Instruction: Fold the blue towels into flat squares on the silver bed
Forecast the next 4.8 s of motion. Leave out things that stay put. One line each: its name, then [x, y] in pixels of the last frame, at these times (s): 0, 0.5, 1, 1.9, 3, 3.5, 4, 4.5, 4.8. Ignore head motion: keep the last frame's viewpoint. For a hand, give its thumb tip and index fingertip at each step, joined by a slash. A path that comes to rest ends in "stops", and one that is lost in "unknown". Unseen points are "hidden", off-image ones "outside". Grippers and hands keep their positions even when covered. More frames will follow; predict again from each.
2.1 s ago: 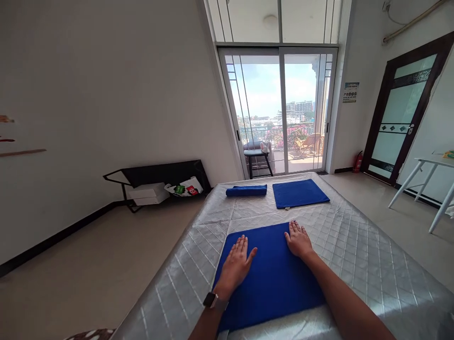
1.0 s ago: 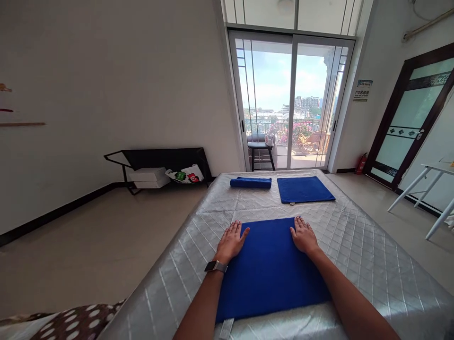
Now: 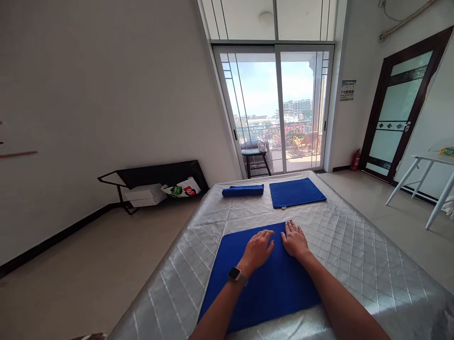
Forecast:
left hand: [271, 239]/[271, 233] [250, 239]/[246, 231] [242, 239]/[237, 231] [241, 240]/[236, 232] [262, 214]/[264, 223] [256, 214]/[252, 232] [253, 221]/[259, 222] [272, 240]/[271, 232] [278, 238]/[277, 230]
right hand: [282, 231]/[286, 221] [282, 231]/[286, 221] [282, 232]/[286, 221] [279, 232]/[283, 220] [269, 249]/[264, 238] [264, 263]/[258, 254] [277, 238]/[268, 218] [278, 234]/[282, 222] [279, 234]/[281, 222]

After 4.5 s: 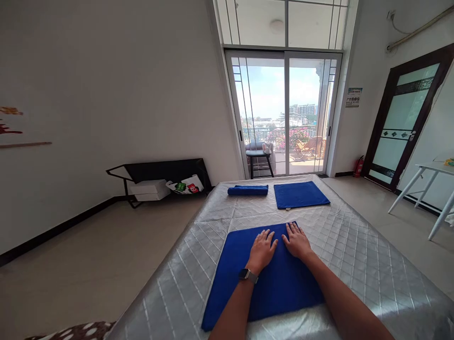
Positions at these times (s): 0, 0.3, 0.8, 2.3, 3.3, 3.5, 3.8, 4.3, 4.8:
left hand: [276, 240]/[275, 232] [282, 238]/[281, 231] [275, 237]/[275, 228] [244, 239]/[242, 230] [243, 239]/[243, 230] [243, 240]/[241, 230] [264, 233]/[259, 224] [271, 237]/[269, 227] [240, 239]/[234, 231]

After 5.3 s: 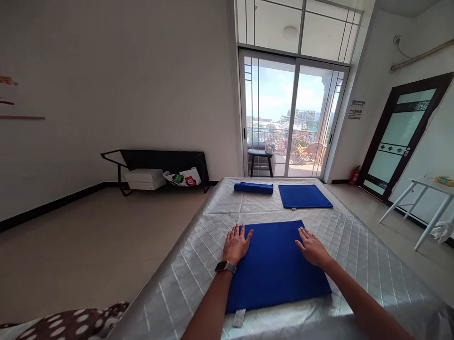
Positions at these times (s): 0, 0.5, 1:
left hand: [250, 232]/[241, 224] [297, 258]/[292, 242] [248, 254]/[239, 242]

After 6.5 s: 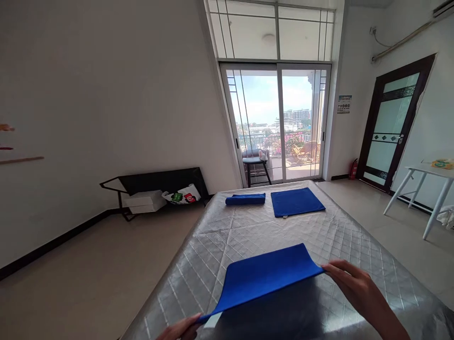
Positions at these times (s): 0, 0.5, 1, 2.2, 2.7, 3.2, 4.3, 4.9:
blue towel: [266, 277] [287, 273] [304, 233] [296, 202] stops
blue towel: [245, 199] [245, 199] [245, 199] [245, 199] [245, 199] [245, 199] [263, 245] [286, 294]
right hand: [333, 273]/[317, 266] [371, 241]/[355, 237] [340, 193]/[335, 198] [324, 211]/[323, 214] [324, 213]/[321, 211] [269, 206]/[265, 201] [277, 241]/[275, 247] [306, 287]/[301, 300]

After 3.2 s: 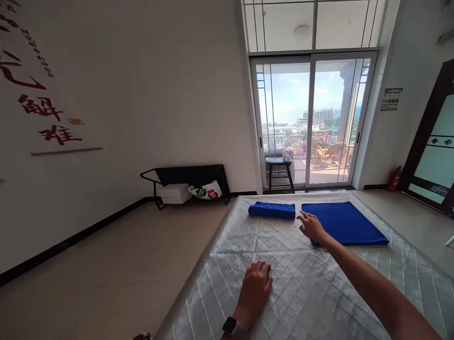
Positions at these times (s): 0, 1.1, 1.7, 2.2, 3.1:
blue towel: [272, 211] [316, 313] outside outside outside
left hand: [267, 271]/[272, 267] [295, 315]/[301, 309] outside outside unknown
right hand: [303, 224]/[296, 216] [343, 315]/[336, 325] outside outside unknown

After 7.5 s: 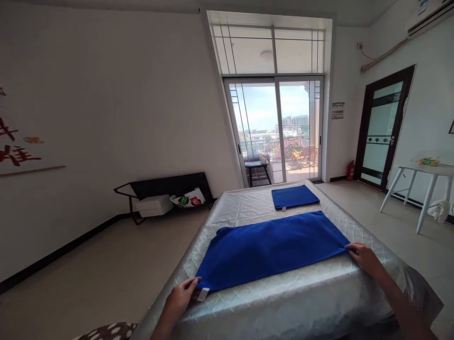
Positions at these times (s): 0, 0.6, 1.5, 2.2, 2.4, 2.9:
left hand: [201, 275]/[201, 278] [206, 244]/[208, 245] [228, 236]/[230, 230] [229, 238]/[228, 231] stops
right hand: [348, 249]/[342, 252] [319, 236]/[316, 239] [232, 239]/[232, 232] [288, 223]/[290, 217] [308, 218]/[310, 213] [314, 216]/[318, 211]

